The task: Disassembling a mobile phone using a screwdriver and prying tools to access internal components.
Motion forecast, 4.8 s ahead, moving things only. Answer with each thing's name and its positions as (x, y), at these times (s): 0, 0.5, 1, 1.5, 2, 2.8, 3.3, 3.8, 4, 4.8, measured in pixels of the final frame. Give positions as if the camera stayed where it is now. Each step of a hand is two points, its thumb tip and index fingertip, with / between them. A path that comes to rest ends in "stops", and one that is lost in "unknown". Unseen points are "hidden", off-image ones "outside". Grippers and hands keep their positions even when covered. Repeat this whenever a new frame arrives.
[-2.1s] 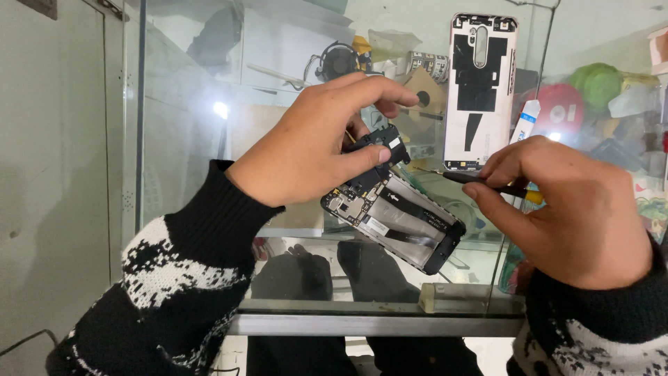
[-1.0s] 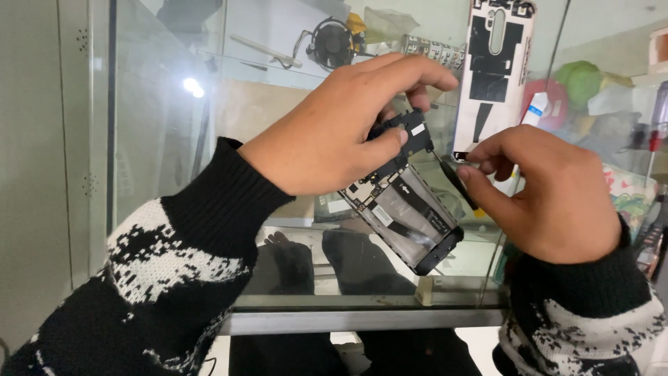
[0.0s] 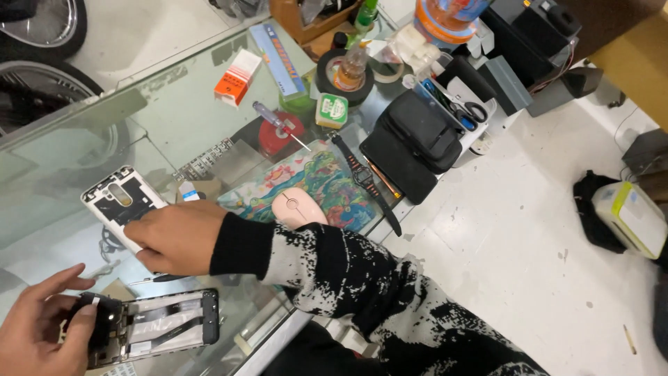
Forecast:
opened phone body: (146, 326) (151, 323) (162, 327) (147, 329) (124, 328) (159, 327) (178, 327) (176, 332) (176, 333) (174, 341)
black motherboard cover plate: (97, 319) (102, 322) (114, 331) (99, 330) (75, 330) (112, 331) (129, 335) (126, 338) (127, 339) (123, 349)
black-handled scissors: (467, 111) (467, 111) (470, 101) (511, 89) (499, 92) (464, 112) stops
left hand: (88, 303)/(79, 267) (78, 312)/(75, 273) (90, 312)/(82, 277) (79, 309)/(66, 279) (62, 314)/(48, 286) (81, 311)/(76, 280) (97, 321)/(95, 282) (94, 325)/(93, 285) (92, 325)/(90, 287) (86, 335)/(84, 297)
right hand: (143, 253)/(154, 245) (161, 244)/(171, 241) (467, 113)/(479, 103) (521, 90)/(533, 75) (505, 94)/(516, 79) (474, 121)/(473, 120) (486, 108)/(488, 117) (485, 110)/(491, 114) (480, 112)/(492, 105) (479, 109)/(486, 113)

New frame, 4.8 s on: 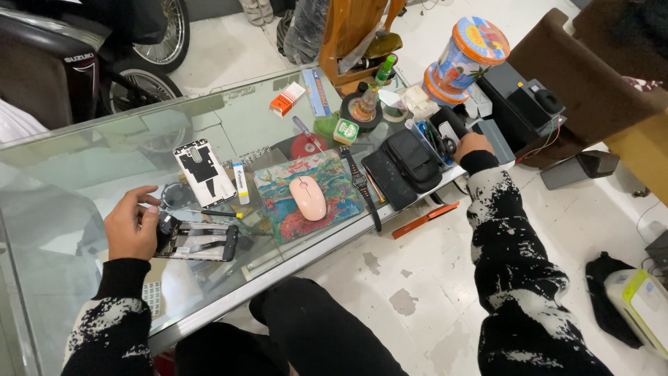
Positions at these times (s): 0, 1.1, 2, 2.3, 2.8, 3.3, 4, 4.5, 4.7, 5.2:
opened phone body: (197, 240) (196, 239) (194, 238) (194, 238) (194, 236) (194, 239) (186, 238) stops
black motherboard cover plate: (167, 232) (165, 231) (163, 231) (164, 230) (163, 228) (164, 232) (154, 230) (151, 216) (155, 216) (157, 215)
black curved tweezers: hidden hidden hidden hidden hidden (469, 108) (239, 167) (198, 190) (191, 204) (195, 205)
thin blue pry tool: hidden (477, 130) (447, 120) (452, 119) hidden hidden hidden hidden hidden hidden
left hand: (151, 213)/(157, 191) (148, 209)/(155, 190) (145, 209)/(154, 190) (144, 208)/(153, 189) (144, 207)/(154, 189) (146, 209)/(153, 191) (150, 197)/(148, 188) stops
right hand: (458, 147)/(464, 151) (491, 138)/(490, 138) (462, 128)/(454, 126) (461, 133)/(457, 123) (455, 134)/(447, 123) (451, 119)/(452, 125) (222, 184)/(224, 172) (184, 208)/(183, 199) (178, 217)/(177, 211) (182, 218)/(182, 211)

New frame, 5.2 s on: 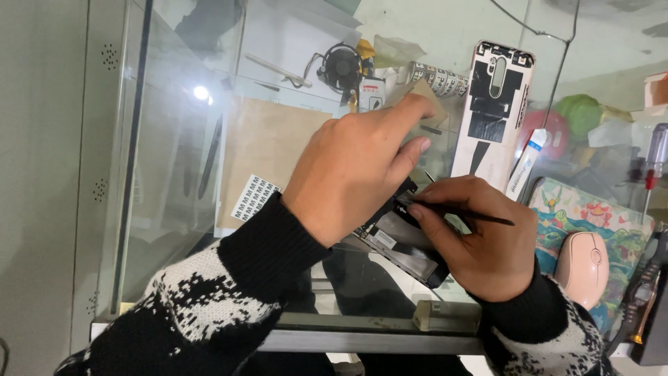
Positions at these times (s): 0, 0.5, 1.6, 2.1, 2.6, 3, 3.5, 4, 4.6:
black motherboard cover plate: (405, 191) (408, 191) (413, 191) (392, 173) (392, 206) (458, 167) (467, 148) (480, 154) (473, 155)
black curved tweezers: (461, 212) (454, 216) (453, 227) (509, 208) (468, 251) (573, 232) (575, 209) (542, 208) (537, 208)
left hand: (417, 142)/(424, 124) (415, 142)/(425, 116) (410, 141)/(415, 127) (418, 94)/(422, 73) (454, 270)/(411, 225) (489, 198)/(480, 130) (471, 175)/(478, 110) (480, 192)/(493, 110) (474, 197)/(509, 124)
right hand: (418, 206)/(427, 197) (413, 207)/(425, 200) (409, 209)/(424, 213) (455, 192)/(484, 185) (436, 231)/(434, 224) (534, 186)/(542, 191) (542, 196)/(557, 157) (484, 191)/(507, 174) (486, 186)/(508, 179)

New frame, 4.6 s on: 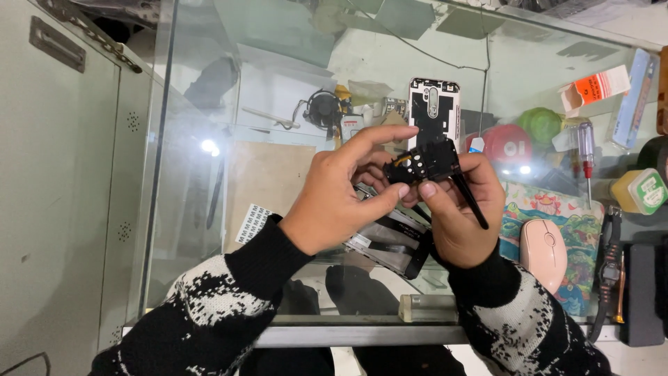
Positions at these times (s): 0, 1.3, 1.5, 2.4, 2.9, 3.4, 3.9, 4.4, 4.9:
opened phone body: (386, 239) (386, 239) (386, 239) (383, 228) (380, 228) (371, 230) (357, 237) (368, 238) (378, 236)
black motherboard cover plate: (422, 164) (334, 91) (331, 90) (327, 97) stops
black curved tweezers: (468, 196) (451, 197) (453, 197) (470, 193) (455, 197) (400, 206) (405, 225) (392, 212) (438, 211)
left hand: (406, 189)/(414, 133) (319, 110)/(313, 78) (317, 100)/(310, 75) (357, 210)/(360, 183) (352, 204)/(358, 185) (351, 188)/(354, 175) (340, 172)/(348, 158) (352, 157)/(371, 149) (351, 157)/(377, 150)
right hand: (426, 184)/(444, 178) (416, 194)/(432, 181) (416, 196)/(433, 183) (426, 188)/(439, 176) (416, 193)/(421, 187) (410, 209)/(392, 203) (390, 217)/(369, 215) (377, 217)/(362, 213) (404, 202)/(416, 199)

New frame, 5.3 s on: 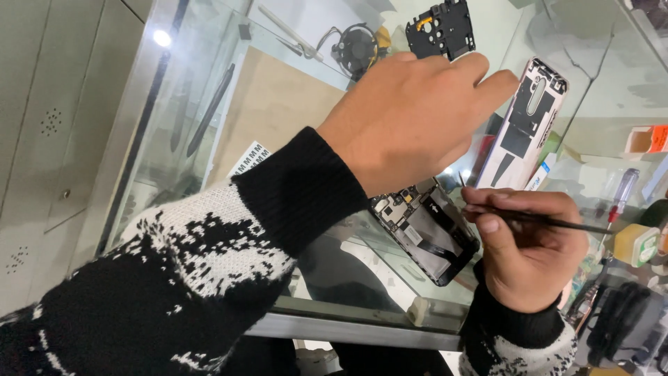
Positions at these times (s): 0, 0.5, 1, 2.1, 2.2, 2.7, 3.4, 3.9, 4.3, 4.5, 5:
black curved tweezers: (538, 218) (496, 233) (496, 218) (512, 220) (505, 220) (492, 231) (475, 243) (477, 242) (517, 248) (530, 243) (470, 265)
left hand: (465, 119)/(488, 92) (458, 120)/(483, 103) (456, 119)/(480, 117) (454, 115)/(476, 120) (457, 116)/(475, 121) (457, 116)/(477, 118) (448, 117)/(474, 117) (447, 120)/(481, 109) (447, 116)/(487, 110) (492, 130)/(497, 110) (459, 120)/(499, 106)
right hand: (486, 214)/(504, 204) (461, 218)/(476, 211) (467, 202)/(479, 197) (484, 207)/(496, 201) (474, 207)/(489, 204) (458, 210)/(473, 211) (447, 216)/(458, 216) (452, 217)/(460, 216) (486, 221)/(499, 225) (497, 224)/(512, 220) (429, 248)/(458, 243)

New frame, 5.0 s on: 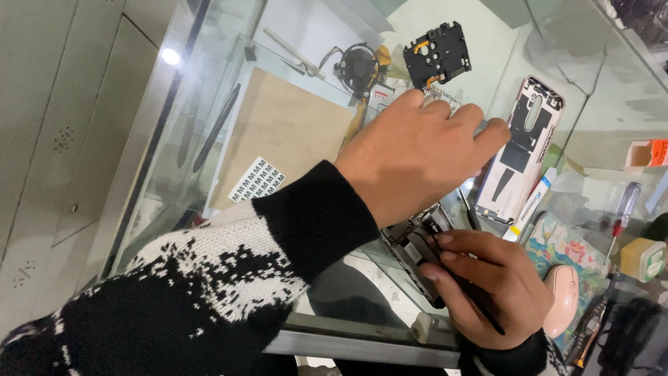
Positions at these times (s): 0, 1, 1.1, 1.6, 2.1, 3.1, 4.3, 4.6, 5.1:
opened phone body: (420, 240) (417, 244) (414, 242) (416, 237) (422, 230) (451, 227) (431, 216) stops
black curved tweezers: (464, 284) (456, 293) (451, 291) (448, 288) (460, 289) (484, 293) (445, 304) (436, 295) (448, 294)
left hand: (450, 141)/(488, 127) (448, 143)/(489, 126) (449, 144)/(488, 127) (445, 143)/(488, 128) (433, 148)/(528, 115) (420, 239)/(457, 199) (385, 232)/(427, 193) (380, 222)/(425, 190) (381, 229)/(428, 183)
right hand: (424, 267)/(452, 262) (424, 274)/(438, 268) (416, 273)/(436, 267) (417, 266)/(431, 263) (428, 266)/(439, 268) (452, 256)/(458, 241) (432, 236)/(428, 234) (423, 228)/(424, 233) (426, 231)/(432, 234)

